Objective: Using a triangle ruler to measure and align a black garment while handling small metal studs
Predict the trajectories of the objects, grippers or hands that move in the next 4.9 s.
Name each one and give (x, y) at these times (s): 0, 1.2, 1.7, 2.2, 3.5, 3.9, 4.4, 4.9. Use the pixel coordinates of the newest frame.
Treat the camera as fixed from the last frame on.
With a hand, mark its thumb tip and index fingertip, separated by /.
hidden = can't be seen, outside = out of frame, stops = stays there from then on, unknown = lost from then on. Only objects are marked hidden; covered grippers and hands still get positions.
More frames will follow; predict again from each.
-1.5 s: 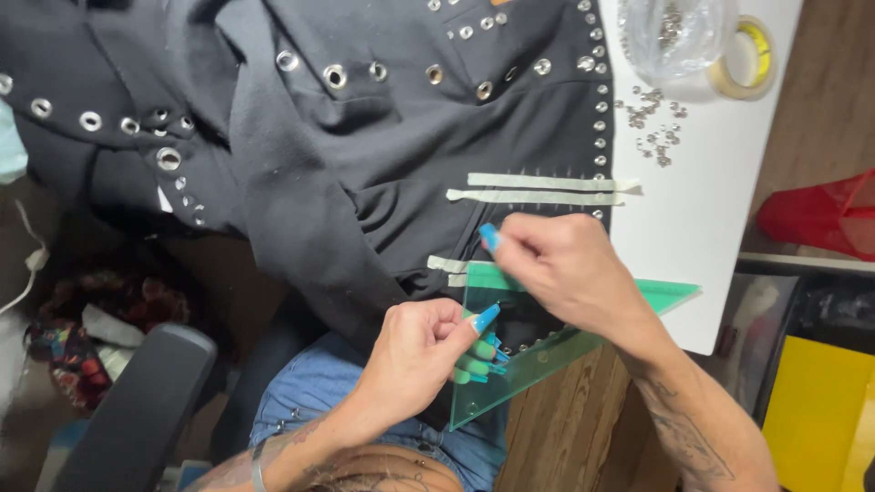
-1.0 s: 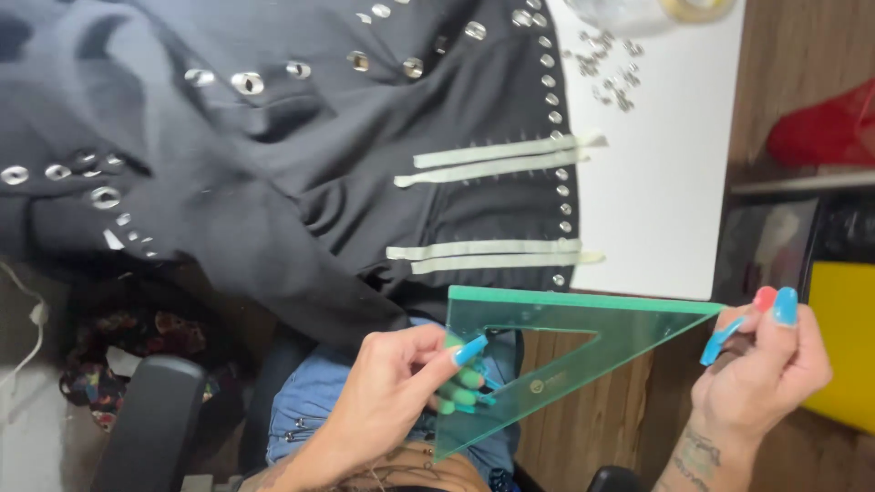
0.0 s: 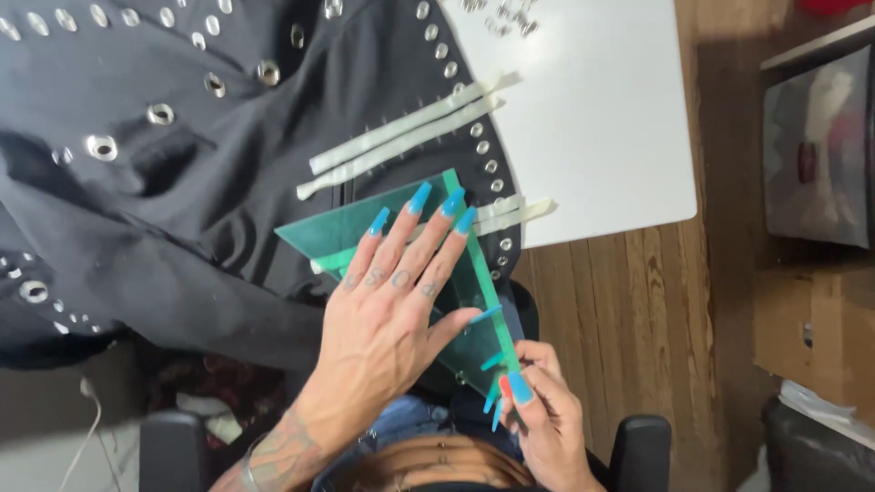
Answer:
green transparent triangle ruler: (424, 279) (424, 277) (408, 284) (399, 284) (411, 292) stops
small red tailor's chalk: (506, 387) (584, 297) (485, 242) (467, 243) (481, 404) stops
left hand: (478, 310)/(461, 233) (476, 311)/(418, 201) (462, 321)/(405, 210) (456, 320)/(395, 208) (458, 330)/(414, 220) stops
right hand: (518, 385)/(504, 415) (600, 301)/(601, 340) (498, 241)/(527, 269) (481, 241)/(509, 271) (489, 403)/(491, 435) stops

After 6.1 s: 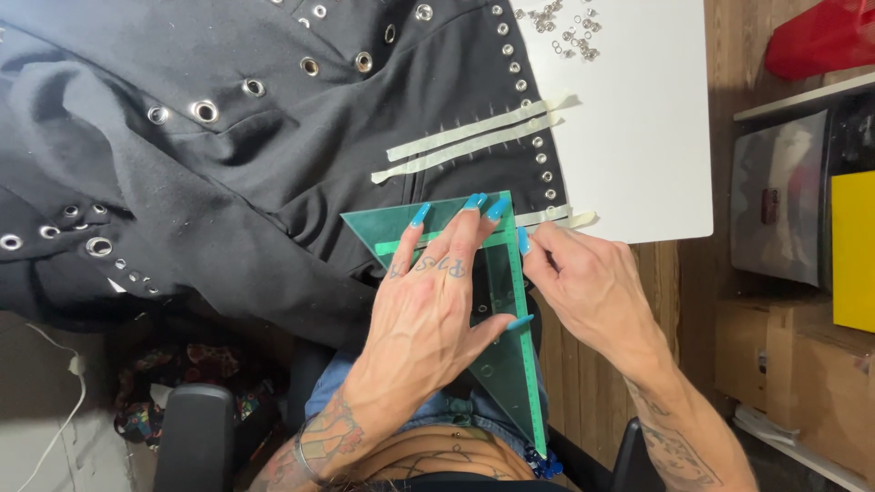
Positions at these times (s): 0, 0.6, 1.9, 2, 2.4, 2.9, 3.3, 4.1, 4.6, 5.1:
green transparent triangle ruler: (465, 287) (470, 292) (458, 298) (458, 300) (457, 305) (459, 305) (456, 308) (447, 308) stops
small red tailor's chalk: (520, 242) (534, 392) (520, 387) (520, 388) (518, 395) (520, 385) (530, 272) (504, 256) (505, 227) (504, 213)
left hand: (505, 324)/(479, 217) (509, 325)/(488, 219) (508, 324)/(470, 227) (508, 325)/(469, 225) (507, 330)/(470, 226) (509, 327)/(468, 226) (505, 327)/(464, 227) (497, 331)/(452, 227) stops
right hand: (533, 241)/(558, 270) (541, 388)/(546, 422) (529, 382)/(534, 418) (530, 384)/(535, 419) (528, 392)/(532, 425) (524, 383)/(535, 415) (543, 280)/(562, 308) (521, 261)/(545, 287) (528, 227)/(558, 258) (525, 218)/(548, 248)

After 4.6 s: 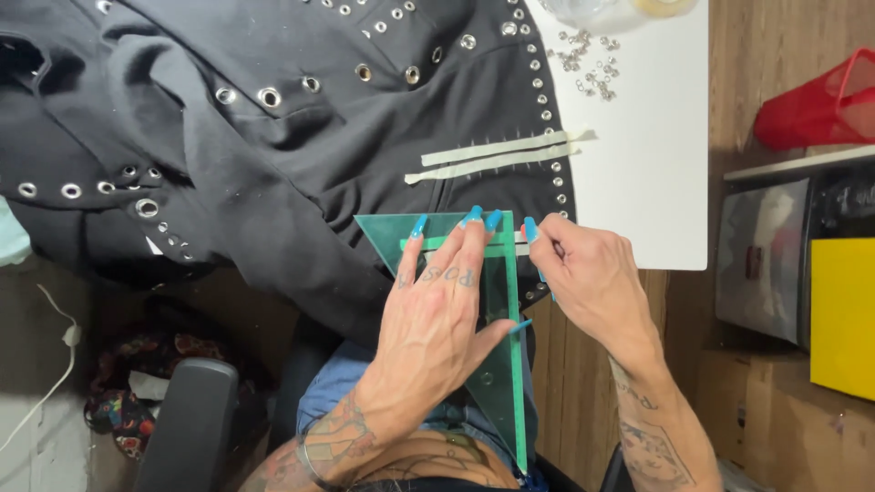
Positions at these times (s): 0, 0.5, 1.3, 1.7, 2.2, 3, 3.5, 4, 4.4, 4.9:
small red tailor's chalk: (524, 231) (523, 219) (501, 393) (508, 392) (510, 395) (522, 390) (539, 282) (512, 260) (508, 272) (505, 233)
right hand: (544, 234)/(569, 263) (542, 226)/(561, 254) (513, 389)/(513, 424) (519, 389)/(520, 421) (521, 392)/(520, 424) (530, 390)/(525, 419) (549, 287)/(566, 315) (528, 265)/(549, 291) (529, 272)/(550, 297) (521, 234)/(547, 261)

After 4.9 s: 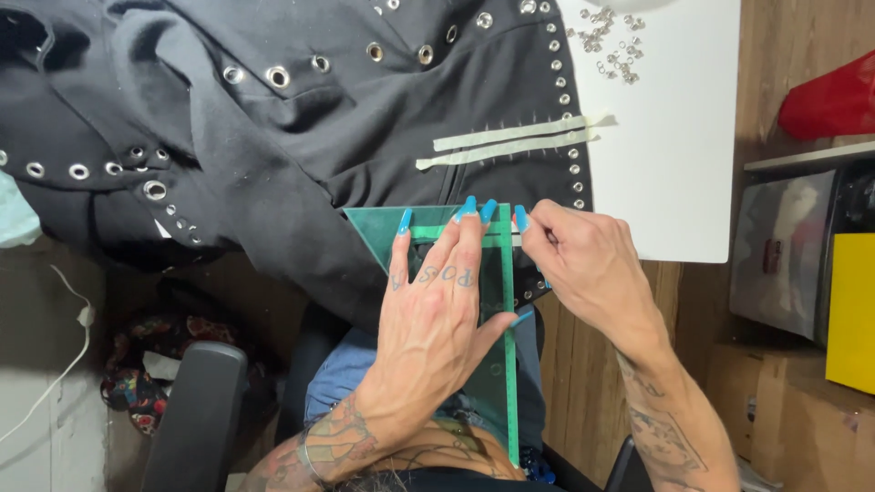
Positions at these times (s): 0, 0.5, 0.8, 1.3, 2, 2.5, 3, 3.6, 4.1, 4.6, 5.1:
green transparent triangle ruler: (457, 292) (454, 294) (457, 293) (450, 298) (450, 301) (446, 301) (440, 300) (442, 301) (441, 302) (445, 302) (430, 305)
small red tailor's chalk: (515, 220) (555, 206) (527, 355) (494, 390) (492, 394) (555, 307) (497, 221) (521, 278) (498, 249) (503, 383) (468, 391)
left hand: (509, 320)/(476, 217) (508, 321)/(472, 219) (510, 319)/(475, 214) (507, 318)/(473, 225) (508, 320)/(470, 223) (500, 323)/(465, 227) (496, 323)/(465, 227) (494, 323)/(463, 227) (495, 324)/(466, 230) (497, 332)/(468, 231) (488, 334)/(453, 230)
right hand: (532, 221)/(559, 249) (578, 222)/(589, 258) (538, 356)/(527, 381) (504, 388)/(508, 421) (502, 391)/(505, 424) (567, 316)/(549, 337) (513, 220)/(546, 242) (531, 277)/(554, 316) (517, 259)/(537, 285) (515, 378)/(493, 394) (476, 385)/(481, 420)

